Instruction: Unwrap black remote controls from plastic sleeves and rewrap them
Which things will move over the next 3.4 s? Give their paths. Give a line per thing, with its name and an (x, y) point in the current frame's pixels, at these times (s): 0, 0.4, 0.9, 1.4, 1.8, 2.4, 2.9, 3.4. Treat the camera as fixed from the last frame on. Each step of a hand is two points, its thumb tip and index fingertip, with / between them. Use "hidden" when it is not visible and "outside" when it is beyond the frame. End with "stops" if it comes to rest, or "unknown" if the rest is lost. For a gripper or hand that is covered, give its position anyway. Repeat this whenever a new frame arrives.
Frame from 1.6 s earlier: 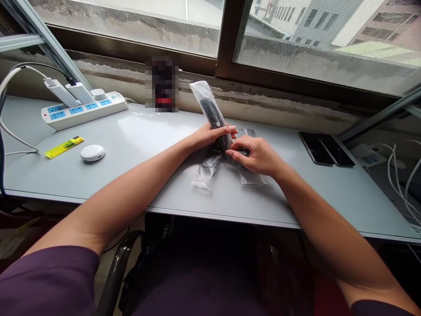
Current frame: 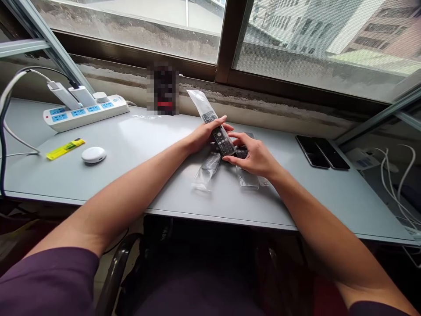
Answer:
left hand: (229, 115)/(231, 131) (229, 113)/(231, 129) (232, 120)/(232, 132) (234, 127)/(233, 135) (236, 130)/(233, 136) (236, 130)/(233, 137) (235, 126)/(233, 135) (236, 130)/(233, 136)

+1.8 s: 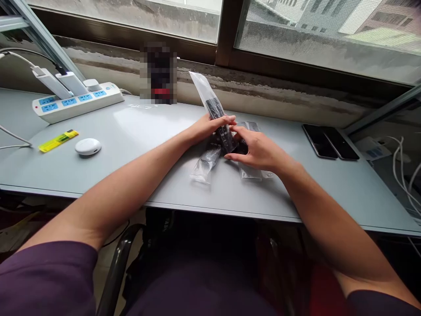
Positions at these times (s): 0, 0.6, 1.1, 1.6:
right hand: (226, 158)/(225, 130) (227, 152)/(224, 131) (227, 148)/(226, 129) (228, 145)/(226, 130)

